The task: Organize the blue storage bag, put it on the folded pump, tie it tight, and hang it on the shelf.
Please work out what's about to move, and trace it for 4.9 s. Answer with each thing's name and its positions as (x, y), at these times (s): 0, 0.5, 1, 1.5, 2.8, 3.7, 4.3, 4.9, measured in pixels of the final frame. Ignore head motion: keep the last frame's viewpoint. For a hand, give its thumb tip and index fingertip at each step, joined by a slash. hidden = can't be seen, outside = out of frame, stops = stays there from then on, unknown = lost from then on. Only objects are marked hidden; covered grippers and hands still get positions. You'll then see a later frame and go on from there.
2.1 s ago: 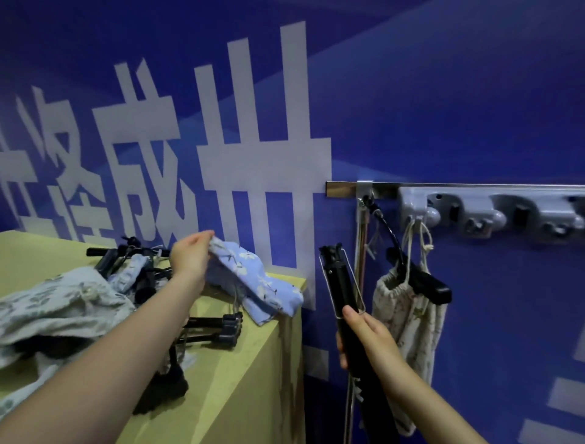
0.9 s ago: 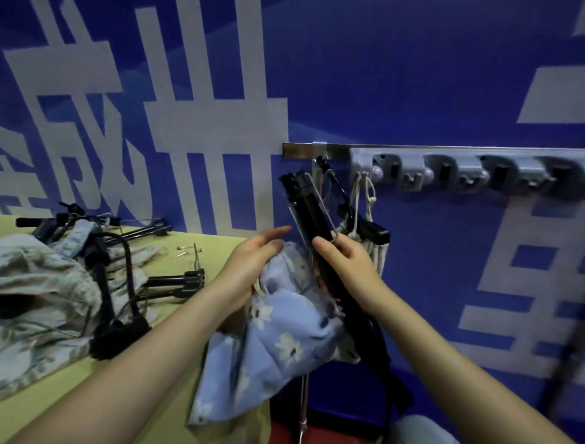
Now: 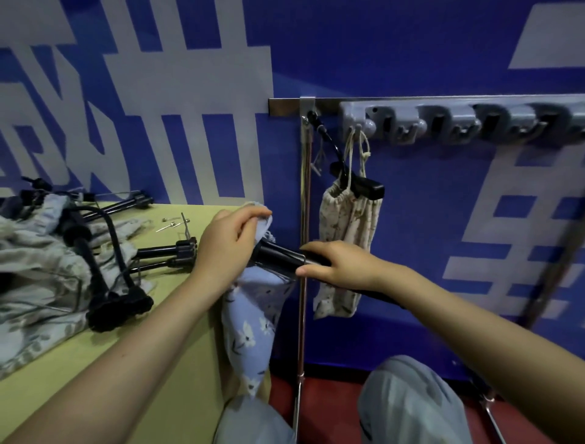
blue floral drawstring bag: (254, 307) (270, 288) (259, 340) (278, 326) (287, 331) (305, 350) (340, 350) (338, 336)
black hand pump with short hose: (324, 269) (335, 263) (337, 262) (333, 246) (323, 286) (336, 309) (368, 296) (379, 288)
left hand: (252, 215)/(269, 209) (276, 212)/(296, 206) (290, 241)/(262, 230) (284, 253)/(286, 248) (287, 218)/(300, 224) (291, 225)/(308, 243) (280, 283)/(276, 297) (289, 297)/(278, 297)
right hand: (293, 268)/(297, 257) (298, 266)/(302, 251) (305, 278)/(293, 240) (318, 256)/(321, 231) (303, 293)/(310, 279) (324, 279)/(331, 275) (364, 251)/(366, 258) (379, 241)/(380, 248)

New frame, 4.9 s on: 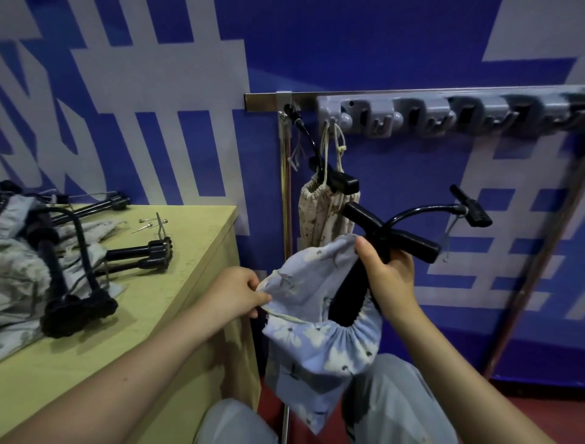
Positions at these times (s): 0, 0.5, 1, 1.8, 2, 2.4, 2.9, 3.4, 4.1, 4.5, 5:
blue floral drawstring bag: (317, 334) (315, 338) (299, 359) (278, 375) (277, 361) (270, 354) (279, 336) (300, 350) (307, 343) (297, 355) (295, 354)
black hand pump with short hose: (356, 284) (352, 297) (319, 314) (290, 296) (277, 287) (268, 285) (262, 283) (279, 282) (287, 271) (281, 277) (289, 285)
left hand: (269, 296)/(257, 296) (275, 278)/(259, 293) (280, 245)/(301, 239) (270, 227)/(281, 243) (250, 217)/(261, 231) (236, 214)/(247, 225) (242, 228)/(253, 243) (265, 238)/(273, 257) (258, 232)/(269, 248) (254, 232)/(265, 248) (262, 240)/(276, 254)
right hand: (356, 235)/(357, 242) (346, 256)/(351, 264) (303, 292)/(310, 289) (288, 317)/(285, 274) (306, 309)/(297, 286) (300, 329)/(300, 328) (319, 274)/(319, 282) (313, 249)/(306, 249) (300, 266)/(301, 275) (300, 299)/(299, 316) (300, 273)/(302, 286)

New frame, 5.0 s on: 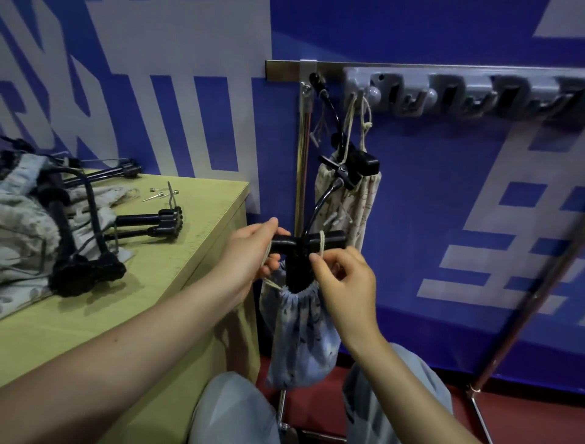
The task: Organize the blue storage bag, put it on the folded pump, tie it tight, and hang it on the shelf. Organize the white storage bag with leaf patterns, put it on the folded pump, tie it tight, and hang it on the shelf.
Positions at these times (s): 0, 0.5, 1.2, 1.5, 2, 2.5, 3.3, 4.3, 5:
blue floral drawstring bag: (302, 334) (297, 335) (302, 351) (305, 347) (328, 324) (369, 298) (386, 247) (385, 231) (385, 231)
black hand pump with short hose: (300, 265) (310, 287) (298, 298) (284, 297) (302, 282) (382, 259) (416, 189) stops
white leaf-patterned drawstring bag: (24, 224) (24, 224) (24, 224) (24, 224) (24, 224) (24, 224) (24, 224) (24, 224) outside
left hand: (275, 217)/(288, 232) (300, 254)/(296, 280) (293, 225)/(318, 225) (281, 226)/(304, 232) (279, 196)/(298, 201) (384, 154)/(385, 172) (405, 108)/(408, 125) (95, 122)/(113, 161) outside
right hand: (312, 254)/(314, 267) (329, 246)/(322, 257) (310, 258)/(299, 258) (302, 246)/(293, 252) (303, 203)/(310, 220) (392, 122)/(394, 140) (424, 90)/(425, 104) (226, 126)/(215, 152) outside/(9, 215)

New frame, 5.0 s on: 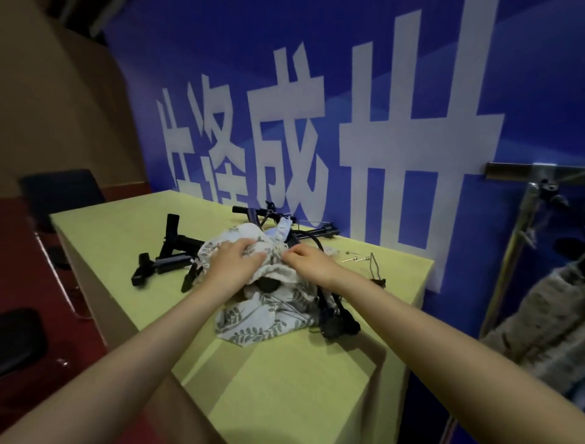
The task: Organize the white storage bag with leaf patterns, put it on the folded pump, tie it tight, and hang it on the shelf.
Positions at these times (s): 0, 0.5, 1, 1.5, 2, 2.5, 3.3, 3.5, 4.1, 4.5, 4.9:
white leaf-patterned drawstring bag: (245, 252) (254, 205) (429, 115) (462, 365) (479, 397) (526, 388) (447, 315) (421, 323) (410, 327) (409, 330) (419, 358)
small metal inflation needle: hidden hidden hidden (367, 259) (367, 259) (367, 259) hidden hidden (366, 253) (373, 254) (433, 265)
left hand: (263, 248)/(253, 237) (227, 159)/(240, 172) (400, 33)/(412, 61) (464, 289)/(467, 296) (480, 313)/(464, 307) (495, 342)/(499, 355) (403, 252)/(413, 259) (392, 241)/(402, 249) (367, 270)/(375, 272) (369, 269)/(378, 273) (411, 268)/(422, 274)
right hand: (280, 249)/(286, 264) (292, 210)/(284, 220) (463, 104)/(433, 114) (496, 329)/(492, 343) (502, 338)/(483, 339) (575, 326)/(561, 325) (500, 291)/(486, 291) (460, 274)/(452, 285) (366, 257)/(361, 254) (374, 250)/(373, 254) (437, 262)/(429, 268)

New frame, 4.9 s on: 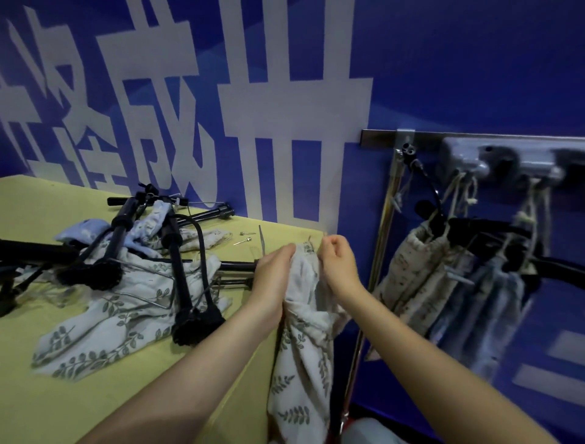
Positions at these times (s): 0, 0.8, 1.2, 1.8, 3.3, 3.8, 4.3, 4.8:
white leaf-patterned drawstring bag: (304, 343) (336, 371) (336, 369) (344, 351) outside outside (90, 254) (234, 268)
black hand pump with long hose: (119, 233) (119, 233) (119, 233) (119, 233) (115, 221) (145, 69) (199, 6) (257, 23)
small metal inflation needle: (322, 240) (353, 337) hidden hidden hidden hidden hidden hidden
left hand: (296, 247)/(306, 252) (344, 275)/(360, 289) (337, 271)/(349, 282) (313, 222)/(322, 232) outside (3, 76)/(36, 94) (156, 194)/(176, 210) (178, 14)/(227, 49)
right hand: (326, 237)/(319, 243) (350, 334)/(347, 341) (354, 353)/(350, 336) (395, 290)/(396, 320) (98, 258)/(115, 252) (149, 151)/(144, 154) (219, 113)/(201, 113) (305, 144)/(279, 143)

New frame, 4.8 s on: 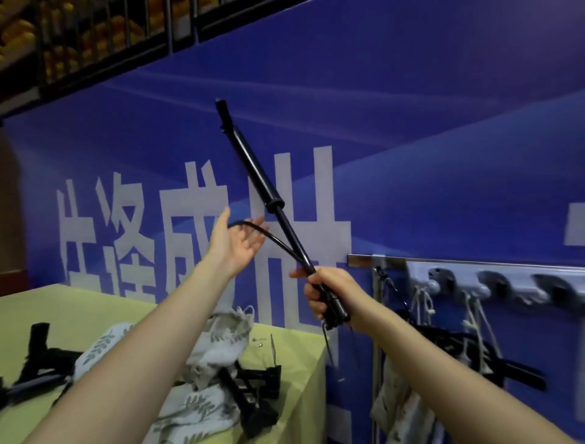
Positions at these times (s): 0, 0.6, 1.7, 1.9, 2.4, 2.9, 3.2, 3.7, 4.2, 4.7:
black hand pump with long hose: (276, 207) (304, 290) (315, 397) (311, 401) (314, 405) (308, 399) (308, 383) (312, 384) (327, 392) (338, 399)
left hand: (233, 207)/(257, 218) (296, 239)/(295, 249) (327, 372)/(334, 383) (322, 373)/(329, 386) (320, 372)/(331, 382) (320, 371)/(325, 382) (343, 393)/(349, 401) (351, 405)/(353, 409) (379, 437)/(378, 434) outside
right hand: (306, 281)/(290, 280) (376, 406)/(378, 413) outside outside outside outside outside outside outside outside

